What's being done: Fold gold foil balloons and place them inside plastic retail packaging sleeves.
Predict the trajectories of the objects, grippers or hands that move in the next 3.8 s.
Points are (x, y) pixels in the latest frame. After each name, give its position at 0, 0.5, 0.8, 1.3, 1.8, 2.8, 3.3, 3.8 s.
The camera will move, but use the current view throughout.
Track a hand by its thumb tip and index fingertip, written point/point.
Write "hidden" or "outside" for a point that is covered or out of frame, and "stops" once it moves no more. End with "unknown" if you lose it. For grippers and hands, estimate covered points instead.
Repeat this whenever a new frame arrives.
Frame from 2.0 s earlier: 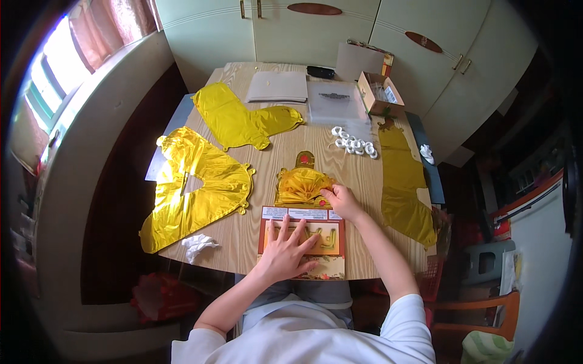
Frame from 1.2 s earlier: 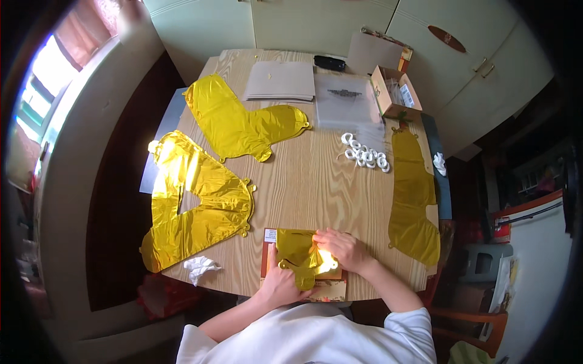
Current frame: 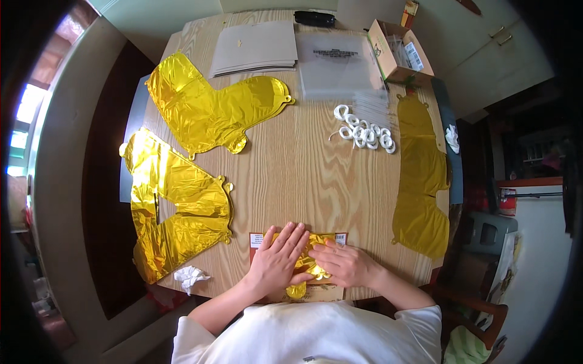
printed FALL packaging card: (308, 287) (308, 287) (308, 287) (303, 285) (303, 299) (297, 326) (285, 329) (285, 329)
left hand: (313, 274)/(304, 232) (312, 277)/(304, 234) (312, 281)/(303, 236) (298, 278)/(276, 231) (275, 260)/(267, 229) (294, 238)/(301, 210) (306, 245)/(323, 223) (305, 242)/(323, 222)
right hand: (324, 272)/(319, 261) (310, 260)/(312, 236) (310, 261)/(314, 238) (308, 260)/(318, 237) (307, 259)/(321, 234) (305, 262)/(328, 227) (302, 279)/(316, 246) (297, 274)/(307, 249)

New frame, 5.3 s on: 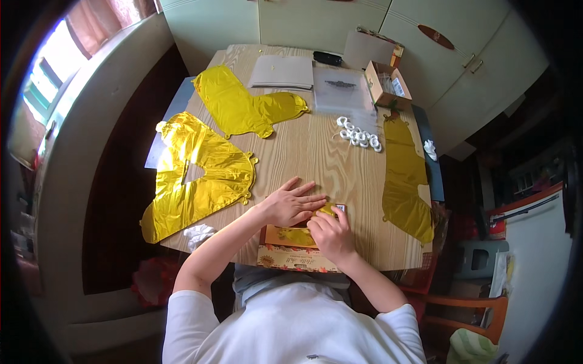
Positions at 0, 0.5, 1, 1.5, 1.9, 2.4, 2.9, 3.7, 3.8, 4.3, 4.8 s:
folded gold foil balloon: (301, 228) (295, 230) (296, 230) (310, 225) (316, 235) (315, 247) (301, 232) (315, 239) stops
printed FALL packaging card: (299, 248) (299, 248) (299, 248) (299, 247) (305, 255) (308, 250) (314, 246) (310, 251) (310, 252) (309, 262) (322, 262)
right hand: (310, 227)/(313, 226) (298, 233)/(310, 229) (308, 228)/(311, 231) (301, 268)/(308, 245) (309, 284)/(313, 260) (325, 231)/(323, 220) (319, 244)/(322, 224) (313, 256)/(323, 224) (314, 256)/(324, 222) (316, 285)/(318, 250) (323, 288)/(320, 285)

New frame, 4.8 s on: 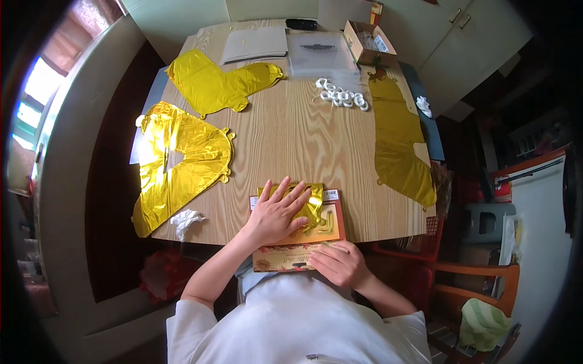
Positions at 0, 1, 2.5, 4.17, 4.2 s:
folded gold foil balloon: (304, 209) (303, 217) (294, 186) (290, 149) (290, 149)
printed FALL packaging card: (301, 237) (377, 175) (322, 250) (292, 202) (292, 202)
left hand: (306, 220)/(308, 189) (309, 252)/(304, 205) (283, 179)/(283, 172) (273, 155)/(270, 146) (271, 155)/(268, 147)
right hand: (318, 263)/(314, 260) (409, 190)/(416, 176) (349, 274)/(348, 275) (289, 230)/(283, 202) (289, 230)/(283, 202)

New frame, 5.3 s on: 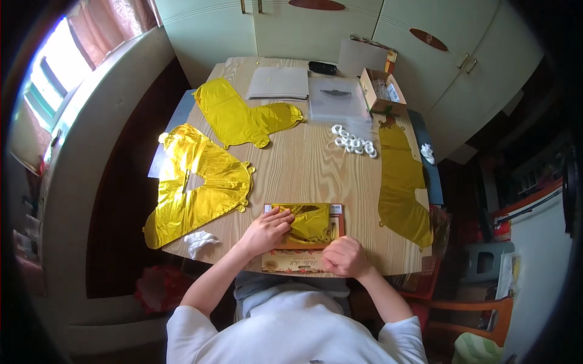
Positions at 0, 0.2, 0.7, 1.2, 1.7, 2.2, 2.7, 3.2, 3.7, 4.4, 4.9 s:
folded gold foil balloon: (304, 223) (303, 226) (300, 232) (301, 235) (303, 234) (303, 235) (303, 236) (300, 236) (305, 241) (301, 232) (305, 233)
left hand: (282, 236)/(289, 223) (283, 239)/(287, 230) (283, 247)/(283, 240) (284, 251)/(282, 244) (284, 248)/(283, 242) (284, 250)/(286, 243) (284, 250)/(286, 243) (285, 250)/(288, 244) (307, 235)/(305, 208) (304, 246)/(286, 209) (301, 225)/(298, 197)
right hand: (324, 256)/(324, 252) (324, 228)/(322, 214) (317, 228)/(315, 210) (318, 232)/(316, 213) (325, 229)/(321, 210) (325, 230)/(321, 208) (324, 232)/(320, 210) (311, 243)/(310, 217) (312, 241)/(310, 218) (310, 245)/(319, 216) (309, 244)/(323, 211)

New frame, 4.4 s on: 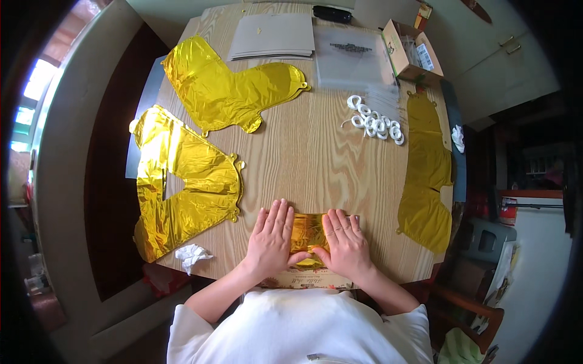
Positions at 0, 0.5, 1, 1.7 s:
folded gold foil balloon: (306, 237) (310, 236) (320, 236) (319, 239)
left hand: (309, 252)/(288, 208) (305, 229)/(302, 195) (323, 239)/(328, 204) (322, 238)/(336, 211)
right hand: (315, 249)/(327, 216) (314, 247)/(333, 210) (313, 253)/(334, 207) (307, 287)/(308, 279)

